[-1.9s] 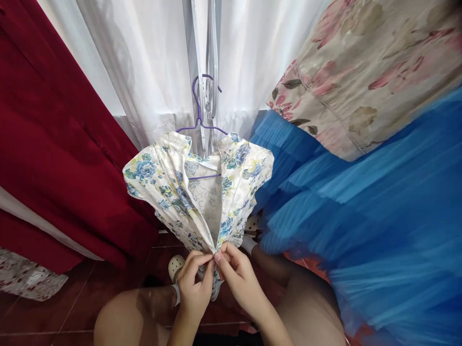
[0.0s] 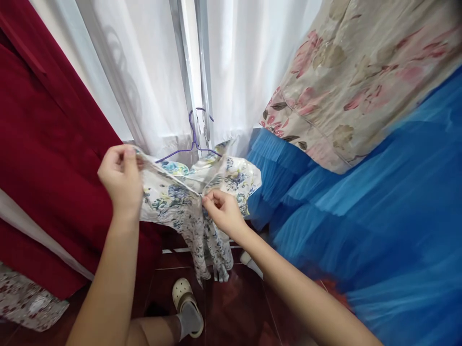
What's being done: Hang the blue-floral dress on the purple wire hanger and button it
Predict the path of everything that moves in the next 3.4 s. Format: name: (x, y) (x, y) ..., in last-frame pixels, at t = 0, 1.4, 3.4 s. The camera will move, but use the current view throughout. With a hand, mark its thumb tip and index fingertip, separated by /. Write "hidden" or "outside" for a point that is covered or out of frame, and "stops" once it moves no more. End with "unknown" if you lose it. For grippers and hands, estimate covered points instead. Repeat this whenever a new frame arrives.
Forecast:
blue-floral white dress: (201, 207) (254, 290) (218, 215)
left hand: (131, 151)/(136, 152) (229, 303)/(230, 283) (160, 168)/(161, 175)
right hand: (203, 199)/(210, 208) (239, 255)/(250, 262) (262, 163)/(244, 176)

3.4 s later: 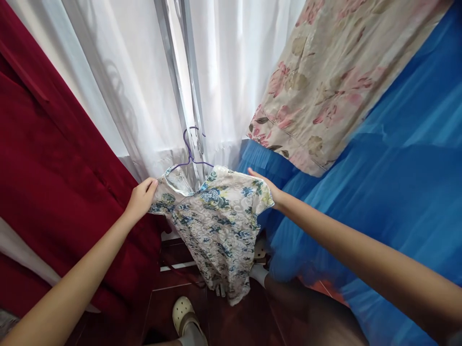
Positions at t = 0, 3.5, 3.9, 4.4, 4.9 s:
blue-floral white dress: (215, 223) (201, 241) (210, 229) (215, 225) (208, 232)
purple wire hanger: (193, 171) (207, 167) stops
right hand: (251, 172)/(236, 184) (225, 257)/(228, 266) (224, 274)/(232, 286) (228, 259)/(235, 275) (218, 170)/(220, 181)

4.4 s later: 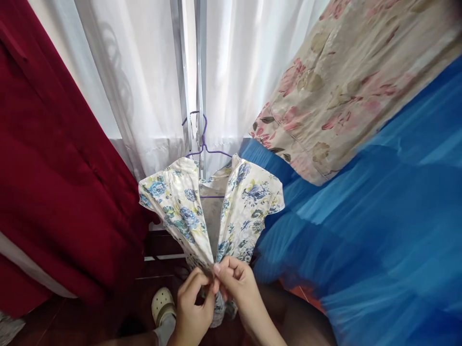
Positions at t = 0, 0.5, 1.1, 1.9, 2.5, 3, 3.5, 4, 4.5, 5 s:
blue-floral white dress: (206, 223) (197, 231) (206, 229) (226, 229) (238, 295) (224, 312) (197, 273) (170, 248) (181, 251) (204, 235)
purple wire hanger: (206, 163) (206, 163) (206, 163) (206, 163) (206, 163) (206, 163) (206, 163) (206, 163) (206, 163) (216, 170)
left hand: (210, 281)/(211, 294) (201, 285)/(211, 283) (214, 176)/(216, 179) (165, 201)/(165, 205) (252, 257)/(255, 263) unknown
right hand: (215, 262)/(220, 278) (217, 164)/(217, 177) (218, 179)/(222, 188) (243, 222)/(246, 229) (227, 264)/(220, 272) (255, 286)/(238, 288) (226, 202)/(219, 186) (208, 200)/(213, 208) (203, 207)/(208, 217) (266, 206)/(270, 169)

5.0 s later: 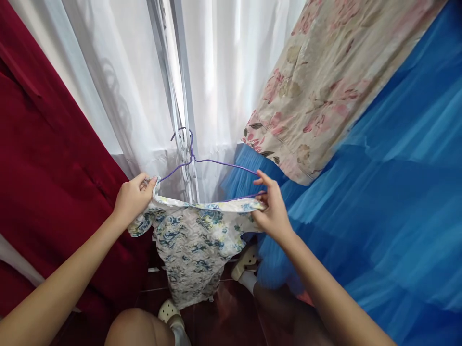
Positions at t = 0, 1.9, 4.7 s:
blue-floral white dress: (195, 240) (211, 228) (163, 239)
purple wire hanger: (199, 179) (194, 170) (176, 178)
left hand: (156, 180)/(151, 189) (170, 177)/(169, 184) unknown
right hand: (253, 208)/(253, 174) (271, 181)/(259, 183) (184, 266)/(190, 283)

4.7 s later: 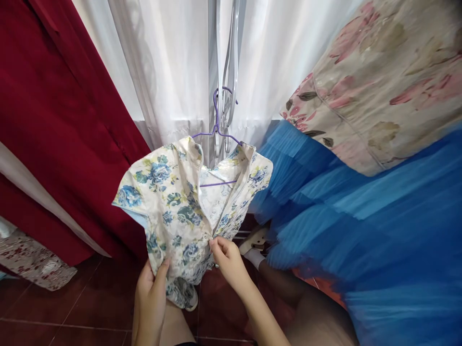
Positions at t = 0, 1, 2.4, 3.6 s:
blue-floral white dress: (189, 211) (215, 209) (220, 191) (224, 285)
right hand: (211, 240)/(215, 256) (230, 178)/(225, 191) (234, 200)/(238, 208) (239, 250)/(232, 258)

